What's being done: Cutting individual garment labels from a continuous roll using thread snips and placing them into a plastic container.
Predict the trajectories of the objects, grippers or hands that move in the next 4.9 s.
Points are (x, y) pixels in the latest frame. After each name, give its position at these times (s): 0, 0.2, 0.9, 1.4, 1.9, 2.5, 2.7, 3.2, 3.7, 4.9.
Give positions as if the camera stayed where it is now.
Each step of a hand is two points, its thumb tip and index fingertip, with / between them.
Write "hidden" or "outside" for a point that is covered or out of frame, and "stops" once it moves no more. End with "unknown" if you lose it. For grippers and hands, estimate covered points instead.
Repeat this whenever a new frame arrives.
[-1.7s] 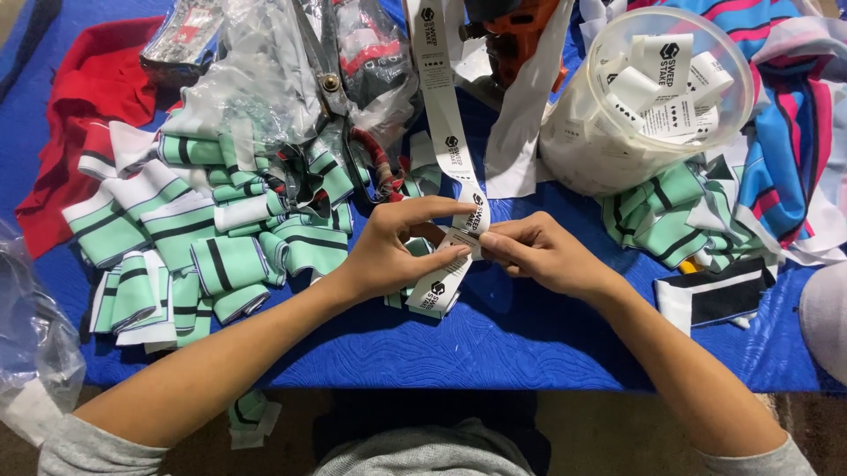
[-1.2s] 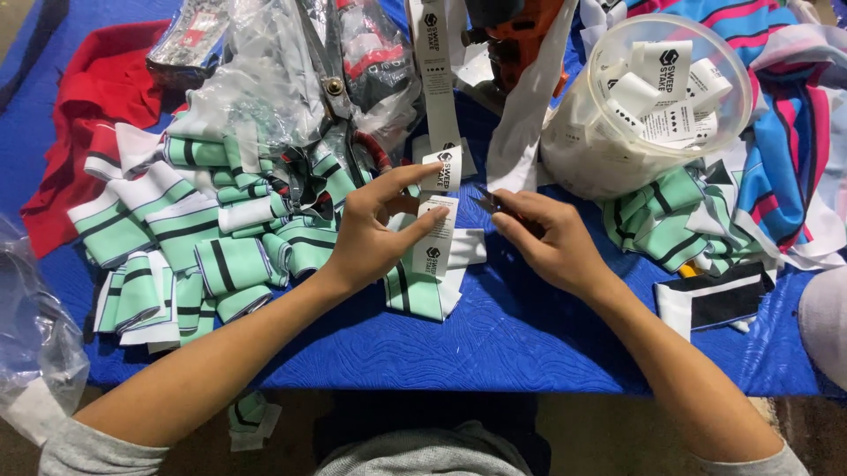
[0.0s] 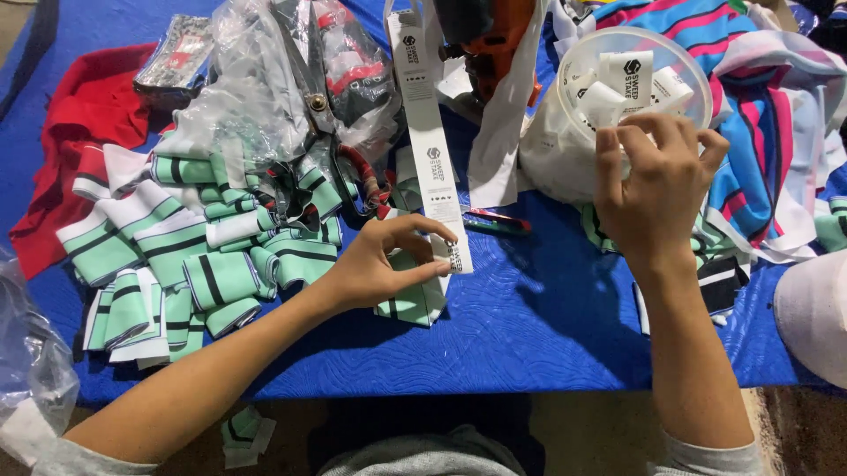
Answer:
long white printed label strip: (431, 152) (433, 176) (427, 159) (425, 167) (424, 201) (434, 214) (433, 215) (437, 216) (403, 215) (426, 202)
small thread snips: (496, 222) (496, 222) (496, 222) (496, 222) (496, 222) (496, 222) (496, 222) (478, 218) (467, 216) (504, 189)
left hand: (448, 272)/(454, 243) (451, 326)/(468, 302) (448, 297)/(467, 218) (426, 232)/(436, 198) (425, 226)/(426, 182) (426, 232)/(421, 176) (423, 226)/(418, 180) (432, 240)/(435, 208) (392, 188)/(387, 160) (422, 250)/(441, 227)
right hand: (605, 131)/(610, 143) (609, 133)/(617, 153) (470, 237)/(476, 279) (442, 297)/(450, 301) (442, 366)/(457, 367) (435, 298)/(440, 307) (438, 318)/(454, 327) (480, 226)/(488, 218) (481, 226)/(487, 222) (499, 203)/(489, 207)

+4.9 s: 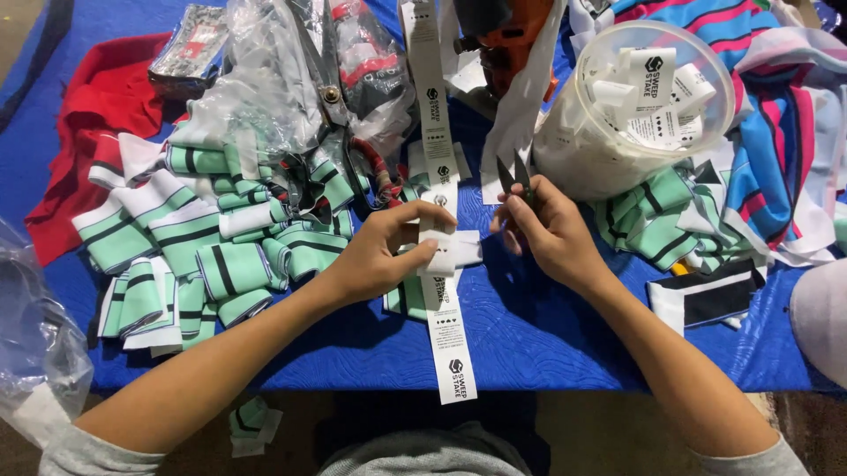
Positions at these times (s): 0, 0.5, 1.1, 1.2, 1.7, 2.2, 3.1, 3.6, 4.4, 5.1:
long white printed label strip: (441, 198) (444, 194) (445, 200) (445, 199) (455, 199) stops
small thread snips: (519, 186) (494, 206) (488, 219) (489, 219) (478, 240) (474, 246) stops
left hand: (436, 246)/(455, 224) (434, 224)/(438, 209) (441, 233)/(452, 190) (441, 232)/(452, 191) (452, 255)/(467, 212) stops
right hand: (513, 201)/(503, 204) (509, 203)/(489, 229) (499, 227)/(476, 213) (503, 235)/(481, 219) (491, 246)/(467, 233) (484, 253)/(460, 247) (479, 254)/(465, 271) (479, 252)/(475, 280) (476, 253)/(510, 288) (477, 251)/(490, 287)

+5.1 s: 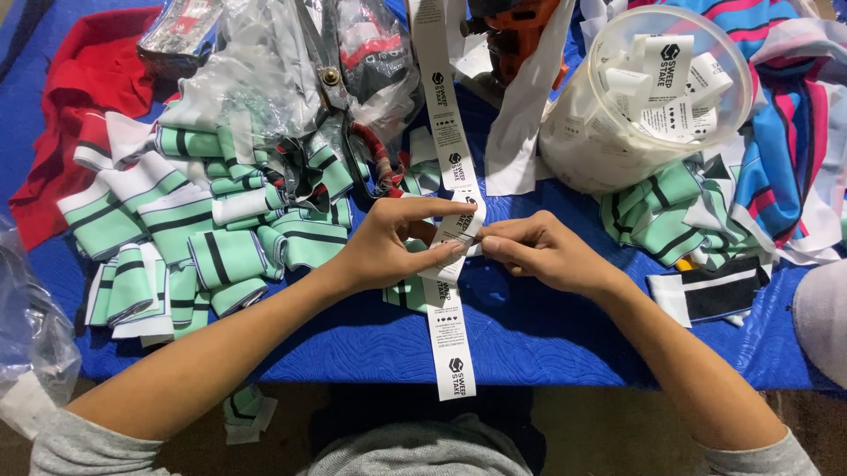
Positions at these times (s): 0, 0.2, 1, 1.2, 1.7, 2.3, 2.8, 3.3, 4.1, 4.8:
long white printed label strip: (459, 189) (459, 189) (458, 190) (458, 190) (459, 189) (461, 187) (461, 186) (460, 187) (461, 187) (440, 136)
small thread snips: (475, 239) (475, 239) (474, 239) (474, 239) (474, 239) (472, 239) (471, 241) (470, 238) (469, 238) (491, 203)
left hand: (457, 249)/(475, 205) (458, 249)/(476, 206) (457, 250)/(475, 205) (457, 251)/(475, 206) (460, 251)/(478, 205) (462, 252)/(479, 209) (463, 253)/(481, 212) (462, 253)/(480, 211) (463, 255)/(481, 213) (441, 212)/(444, 160)
right hand: (479, 243)/(491, 280) (478, 243)/(481, 276) (479, 244)/(461, 257) (482, 248)/(460, 251) (484, 246)/(461, 247) (479, 246)/(476, 270) (475, 247)/(495, 281) (473, 247)/(497, 283) (468, 246)/(496, 282) (484, 210)/(482, 183)

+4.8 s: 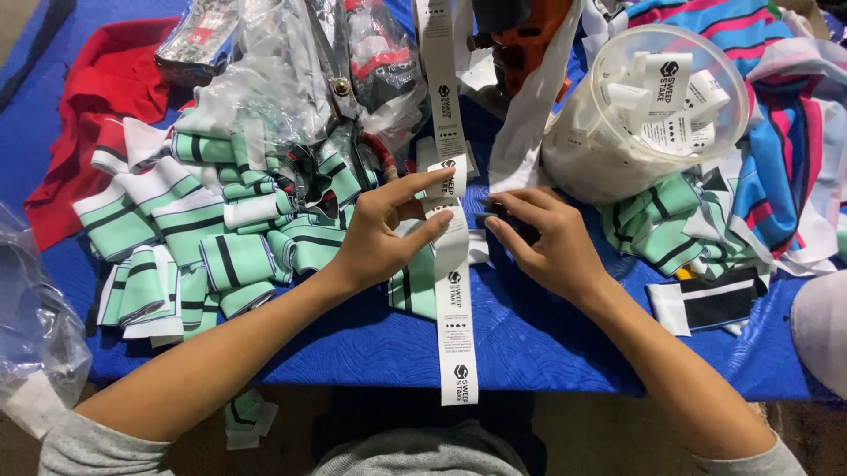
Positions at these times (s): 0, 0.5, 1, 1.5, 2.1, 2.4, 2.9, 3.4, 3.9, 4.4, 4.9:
long white printed label strip: (449, 145) (444, 103) (455, 137) stops
small thread snips: (496, 210) hidden hidden hidden hidden hidden hidden hidden hidden hidden (537, 222)
long cut white garment label: (455, 307) (488, 284) (483, 282) (479, 262) (485, 243) (482, 236) (491, 229) (487, 227) (481, 231) (463, 250) (480, 224)
left hand: (448, 218)/(452, 169) (437, 201)/(442, 158) (466, 255)/(480, 245) (468, 249)/(478, 234) (471, 256)/(477, 242) (469, 242)/(471, 242) (470, 255)/(477, 241) (469, 257)/(477, 241) (464, 249)/(470, 243) (457, 232)/(466, 217) (460, 228)/(472, 192)
right hand: (489, 218)/(487, 191) (481, 241)/(478, 232) (496, 221)/(493, 214) (507, 210)/(488, 219) (496, 226)/(503, 192) (494, 227)/(504, 184) (506, 213)/(513, 175) (497, 226)/(518, 169) (499, 225)/(509, 173) (493, 252)/(491, 254) (524, 217)/(498, 211)

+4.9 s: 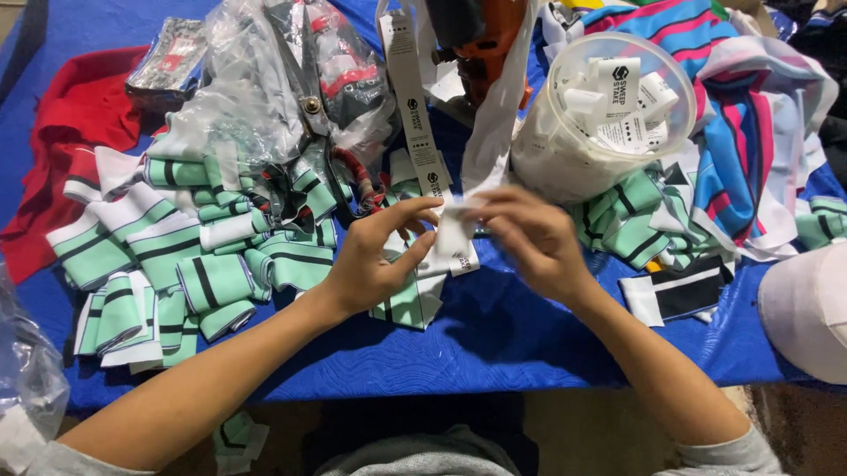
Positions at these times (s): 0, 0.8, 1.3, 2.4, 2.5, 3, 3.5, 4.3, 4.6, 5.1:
long white printed label strip: (421, 143) (428, 143) (434, 147) (421, 152) (422, 152) (425, 157) (432, 158) stops
small thread snips: (484, 230) (484, 230) (484, 230) (489, 198) (489, 199) (460, 236) (450, 243) stops
long cut white garment label: (454, 230) (625, 136) stops
left hand: (435, 235)/(444, 200) (458, 274)/(458, 268) (432, 238)/(429, 210) (426, 232)/(435, 210) (427, 239)/(435, 198) (430, 239)/(440, 193) (435, 255)/(448, 205) stops
right hand: (495, 220)/(471, 217) (606, 171)/(638, 102) (460, 250)/(460, 274) (499, 206)/(496, 202) (500, 207)/(488, 202) (475, 235)/(462, 260) (464, 246)/(442, 252) (454, 248)/(469, 283) (454, 246)/(463, 280) (457, 247)/(450, 274)

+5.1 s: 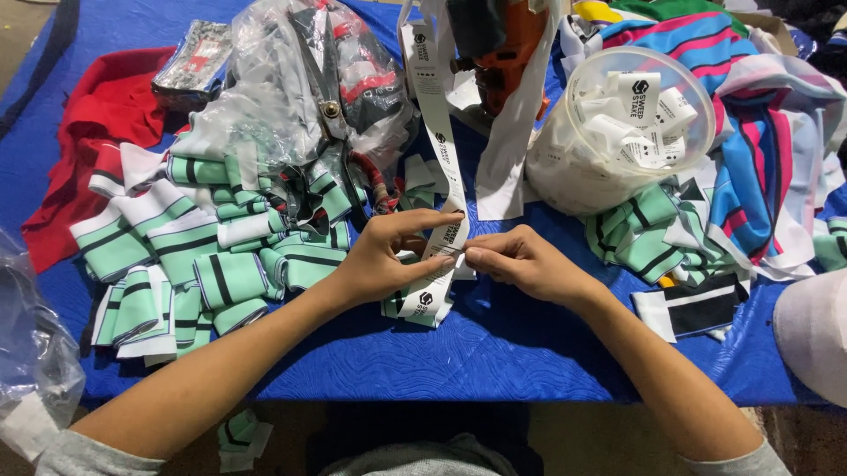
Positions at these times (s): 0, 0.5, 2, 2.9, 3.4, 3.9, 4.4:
long white printed label strip: (447, 165) (448, 165) (447, 165) (448, 164) (432, 117) (432, 134) (440, 156)
small thread snips: (461, 250) (460, 250) (454, 248) (454, 248) (499, 210) stops
cut white garment label: hidden hidden hidden hidden (434, 247) (654, 128) (634, 134)
left hand: (447, 261)/(462, 213) (448, 263)/(462, 214) (450, 263)/(463, 214) (449, 263)/(461, 212) (433, 227)/(431, 172) (440, 238)/(447, 204) (465, 304)/(483, 245)
right hand: (467, 254)/(460, 281) (467, 254)/(459, 276) (464, 251)/(446, 263) (459, 252)/(448, 270) (482, 224)/(488, 191) (632, 164)/(631, 155) (566, 204)/(559, 194)

